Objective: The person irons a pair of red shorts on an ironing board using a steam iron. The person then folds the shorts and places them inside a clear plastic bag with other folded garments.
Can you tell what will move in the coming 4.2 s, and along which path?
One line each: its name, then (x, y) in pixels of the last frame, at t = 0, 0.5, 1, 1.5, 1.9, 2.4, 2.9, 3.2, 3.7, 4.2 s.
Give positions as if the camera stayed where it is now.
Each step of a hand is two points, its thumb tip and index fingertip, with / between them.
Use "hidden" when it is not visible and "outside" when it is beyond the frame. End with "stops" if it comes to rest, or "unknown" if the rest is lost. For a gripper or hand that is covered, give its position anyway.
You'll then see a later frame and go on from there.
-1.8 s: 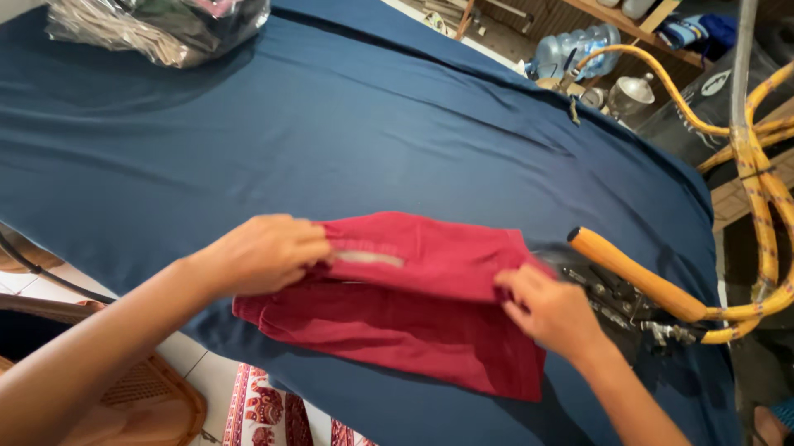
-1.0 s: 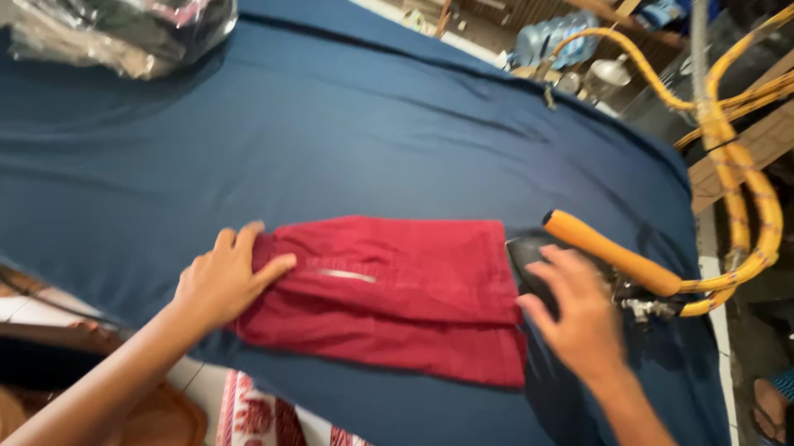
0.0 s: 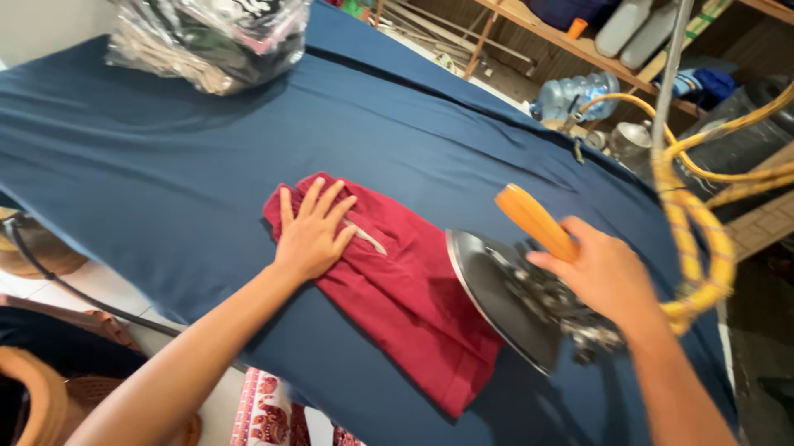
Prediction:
red shorts: (391, 295) (391, 295) (391, 295) (391, 295) (391, 295) (416, 301) (386, 303) (396, 300) (378, 296) (384, 295)
black steam iron with orange handle: (521, 291) (415, 261) (449, 299) (459, 239) (468, 279) (463, 263) (449, 287) (418, 248) (417, 274) (439, 283)
left hand: (353, 230)/(351, 199) (329, 220)/(331, 194) (333, 221)/(329, 191) (334, 218)/(327, 188) (323, 220)/(328, 191) (313, 218)/(316, 201) (339, 182)/(311, 190) (342, 182)/(309, 186) (323, 175)/(307, 184) (325, 177)/(306, 187)
right hand: (531, 257)/(559, 237) (420, 220)/(443, 212) (461, 270)/(451, 245) (470, 203)/(470, 184) (478, 263)/(467, 231) (473, 238)/(457, 214) (461, 252)/(467, 236) (434, 225)/(419, 203) (458, 258)/(449, 234) (464, 248)/(461, 235)

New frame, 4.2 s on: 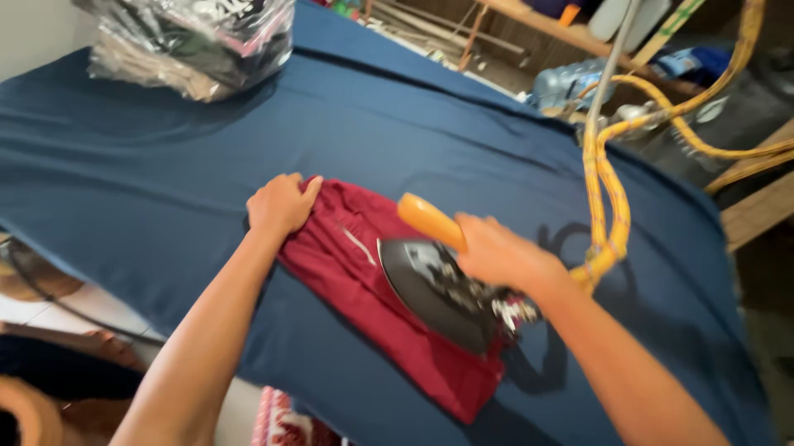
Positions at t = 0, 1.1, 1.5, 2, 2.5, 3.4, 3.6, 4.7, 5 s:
red shorts: (385, 301) (385, 305) (401, 316) (394, 287) (404, 304) stops
black steam iron with orange handle: (444, 291) (492, 317) (372, 308) (413, 376) (484, 290) (449, 255) (486, 286) (458, 270) (413, 223)
left hand: (320, 179)/(300, 190) (305, 181)/(291, 196) (314, 190)/(295, 200) (309, 184)/(290, 192) (360, 172)/(343, 131) (363, 211)/(359, 177) (363, 210)/(363, 183) (336, 215)/(335, 178) (337, 213)/(331, 166)
right hand: (467, 250)/(463, 237) (510, 301)/(511, 285) (389, 266)/(380, 239) (446, 346)/(431, 301) (510, 261)/(526, 235) (460, 217)/(465, 200) (503, 252)/(510, 228) (472, 233)/(475, 210) (429, 192)/(423, 169)

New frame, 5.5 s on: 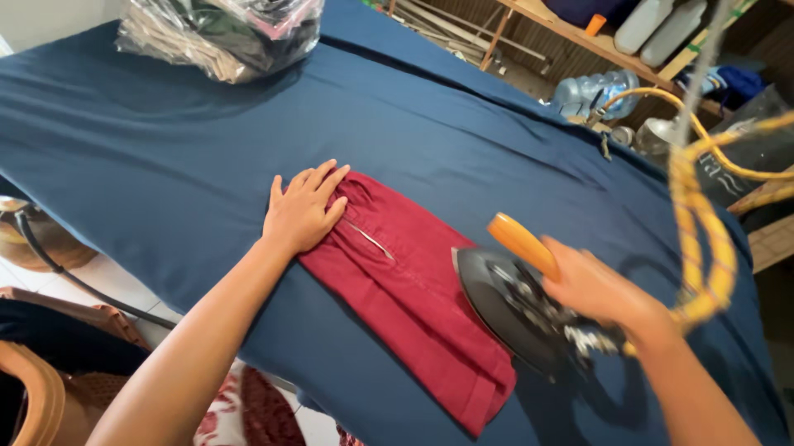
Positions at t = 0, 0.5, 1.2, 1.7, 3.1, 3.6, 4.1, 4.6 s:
red shorts: (409, 295) (409, 295) (409, 295) (409, 295) (395, 269) (393, 230) (342, 233) (432, 186)
black steam iron with orange handle: (519, 304) (454, 337) (477, 400) (546, 332) (586, 295) (631, 323) stops
left hand: (345, 197)/(344, 162) (339, 187)/(347, 164) (332, 181)/(338, 151) (428, 322)/(434, 261) (462, 366)/(490, 324) (350, 200)/(373, 195) (289, 233)/(265, 201) (385, 179)/(441, 204)
right hand: (546, 274)/(538, 247) (470, 295)/(472, 242) (522, 379)/(507, 345) (557, 294)/(584, 265) (599, 260)/(624, 238) (566, 305)/(592, 277) (409, 225)/(426, 213) (481, 236)/(520, 176)

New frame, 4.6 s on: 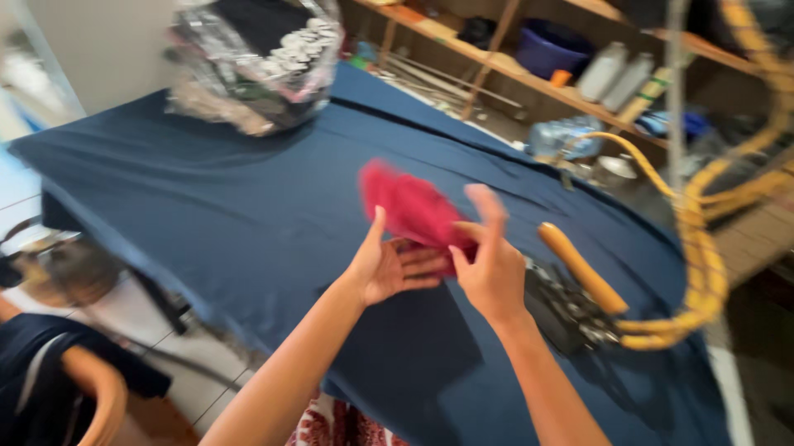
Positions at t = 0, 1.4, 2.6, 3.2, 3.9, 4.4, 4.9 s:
red shorts: (416, 213) (437, 292) (429, 297) (429, 297) (429, 297) (425, 287) (413, 265)
black steam iron with orange handle: (568, 301) (538, 292) (462, 305) (505, 352) (549, 313) (519, 211) (519, 211)
left hand: (377, 209)/(424, 231) (460, 325)/(458, 283) (412, 348)/(371, 291) (414, 346)/(373, 291) (414, 338)/(376, 285) (419, 305)/(385, 274) (309, 232)/(304, 224)
right hand: (456, 251)/(482, 201) (555, 273)/(568, 259) (484, 277)/(497, 257) (526, 316)/(537, 295) (572, 306)/(587, 291) (441, 298)/(463, 262) (418, 297)/(452, 265)

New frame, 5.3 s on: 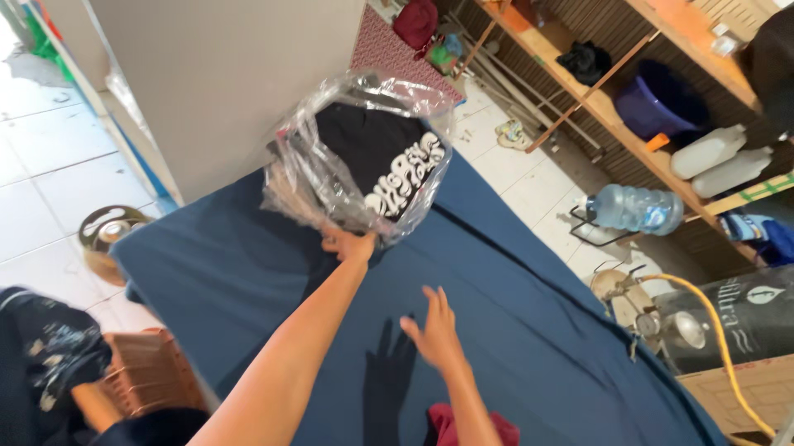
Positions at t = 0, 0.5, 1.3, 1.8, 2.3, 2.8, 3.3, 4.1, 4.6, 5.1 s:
red shorts: (478, 430) (478, 430) (478, 430) outside (407, 364) (388, 283) (430, 284) (401, 275) (395, 291) (419, 306)
clear plastic bag of folded clothes: (362, 159) (364, 179) (377, 284) (393, 286) (393, 286) (393, 286) (409, 285) (405, 251) (409, 275) (424, 307)
left hand: (380, 231)/(322, 228) (376, 251)/(327, 229) (310, 374)/(299, 318) outside/(443, 417) (389, 386)/(366, 351) (371, 287)/(329, 249) (365, 311)/(363, 304) (277, 181)/(286, 166) (451, 383)/(491, 344) (347, 302)/(304, 257)
right hand: (409, 321)/(433, 291) (404, 211)/(397, 215) (413, 424)/(418, 410) outside (451, 393)/(447, 361) (421, 288)/(453, 263) (399, 337)/(407, 299) (673, 283)/(659, 281) outside/(580, 316) outside/(587, 413)

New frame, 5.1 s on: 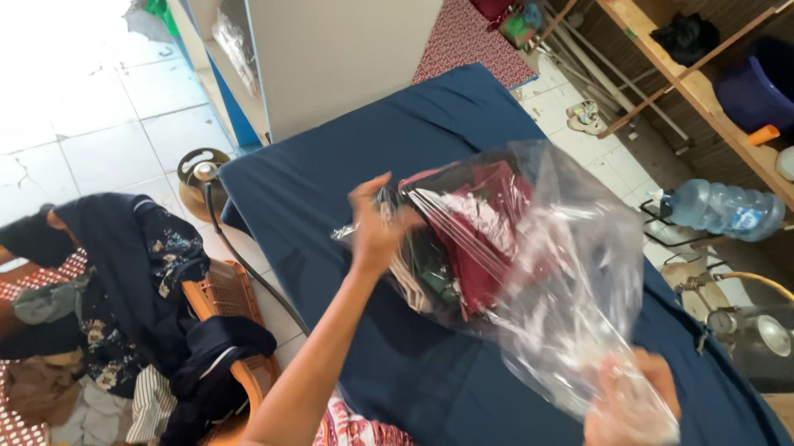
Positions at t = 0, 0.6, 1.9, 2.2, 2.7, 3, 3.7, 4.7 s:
red shorts: (486, 235) (500, 236) (507, 287) (492, 291) (490, 292) (493, 293) (518, 254) (519, 240)
clear plastic bag of folded clothes: (484, 248) (466, 253) (454, 284) (447, 283) (444, 285) (449, 286) (477, 256) (490, 251)
left hand: (421, 219)/(386, 175) (466, 353)/(495, 336) (479, 380)/(488, 334) (490, 419)/(522, 429) outside outside (462, 290)/(428, 263) (408, 280)/(413, 280)
right hand: (594, 383)/(642, 354) (571, 414)/(595, 418) (510, 382)/(516, 341) (585, 402)/(587, 382) (461, 411)/(462, 389) (478, 399)/(487, 369) (504, 358)/(538, 356) (503, 347)/(514, 339)

